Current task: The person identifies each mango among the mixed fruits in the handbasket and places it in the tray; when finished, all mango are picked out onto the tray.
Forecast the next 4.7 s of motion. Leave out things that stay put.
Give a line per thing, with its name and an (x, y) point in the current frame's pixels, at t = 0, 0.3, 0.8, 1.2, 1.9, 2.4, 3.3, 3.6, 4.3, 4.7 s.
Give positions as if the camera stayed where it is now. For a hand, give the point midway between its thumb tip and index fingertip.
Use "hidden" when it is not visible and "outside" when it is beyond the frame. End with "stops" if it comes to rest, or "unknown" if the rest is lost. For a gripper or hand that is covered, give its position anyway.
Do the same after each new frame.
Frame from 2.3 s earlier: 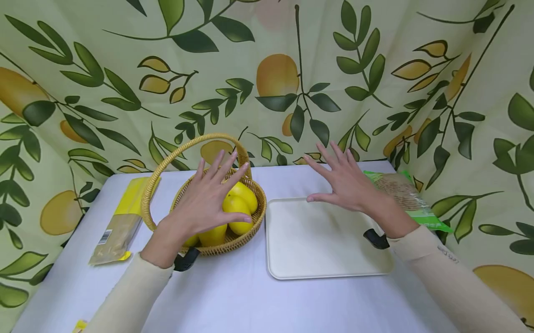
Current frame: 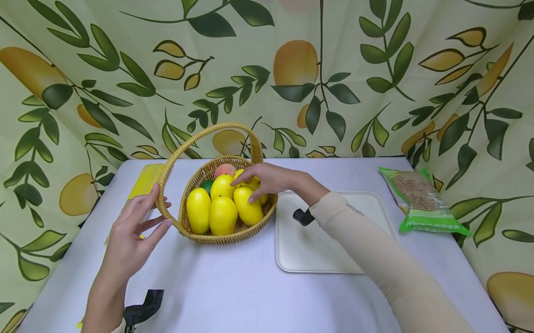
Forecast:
yellow mango: (248, 205) (248, 206) (248, 206) (248, 203) (264, 181) (285, 184) (296, 204) (295, 208) stops
right hand: (242, 196) (242, 200) (242, 200) (242, 196) (260, 168) (283, 169) (292, 193) (292, 198) stops

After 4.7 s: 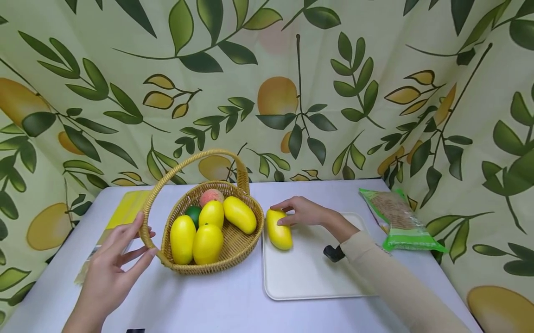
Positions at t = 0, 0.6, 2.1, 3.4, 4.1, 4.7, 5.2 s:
right hand: (276, 218) (276, 217) (236, 201) (229, 212) (232, 216) (231, 217) (228, 221)

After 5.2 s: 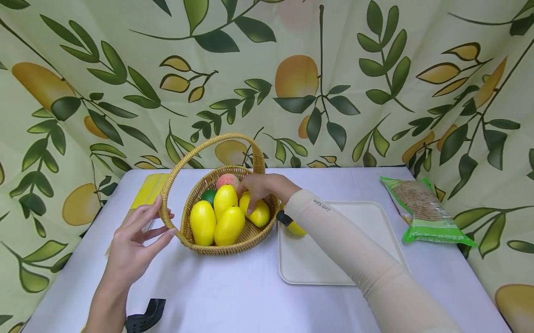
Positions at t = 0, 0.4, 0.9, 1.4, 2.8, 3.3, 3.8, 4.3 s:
yellow mango: (255, 209) (257, 211) (256, 208) (256, 203) (285, 191) (312, 182) (322, 190) (324, 204)
right hand: (243, 207) (246, 210) (245, 206) (243, 201) (277, 185) (305, 175) (318, 182) (324, 195)

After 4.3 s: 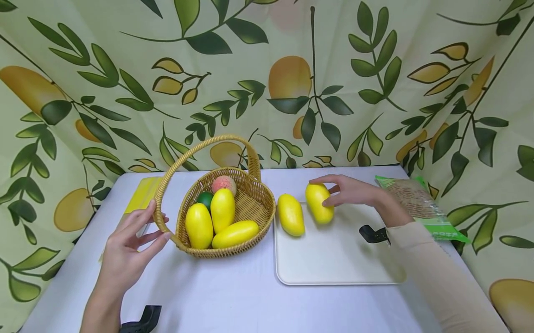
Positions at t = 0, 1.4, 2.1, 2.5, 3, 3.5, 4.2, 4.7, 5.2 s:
yellow mango: (320, 203) (313, 214) stops
right hand: (320, 195) (313, 206) (315, 207) (319, 196) (302, 178) (269, 183) (238, 207) (232, 221) (229, 231)

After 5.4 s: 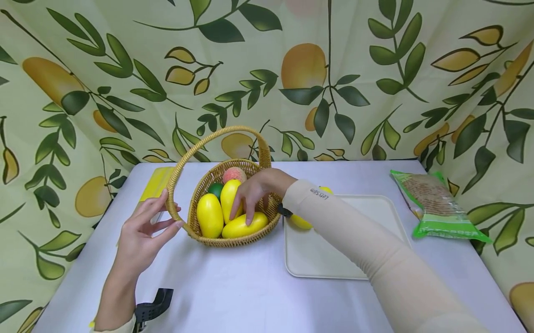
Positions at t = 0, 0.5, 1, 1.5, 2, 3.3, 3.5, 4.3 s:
yellow mango: (245, 225) (247, 224) (247, 223) (244, 217) (238, 207) (258, 184) (268, 181) (308, 179)
right hand: (240, 224) (242, 223) (243, 221) (239, 215) (236, 204) (262, 180) (272, 177) (315, 176)

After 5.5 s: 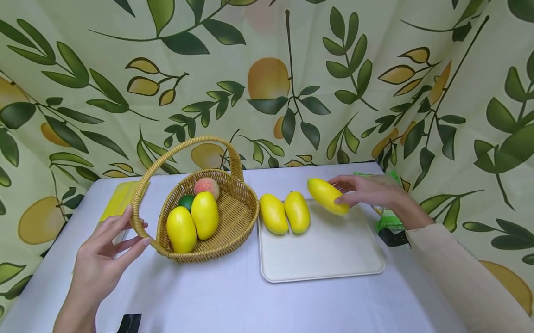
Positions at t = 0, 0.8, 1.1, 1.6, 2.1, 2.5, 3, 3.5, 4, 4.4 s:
yellow mango: (328, 196) (323, 211) (318, 212) (315, 211) (315, 212) stops
right hand: (334, 194) (328, 208) (326, 207) (323, 202) (320, 205) (321, 195) (304, 183) (266, 182) (231, 195) (210, 203)

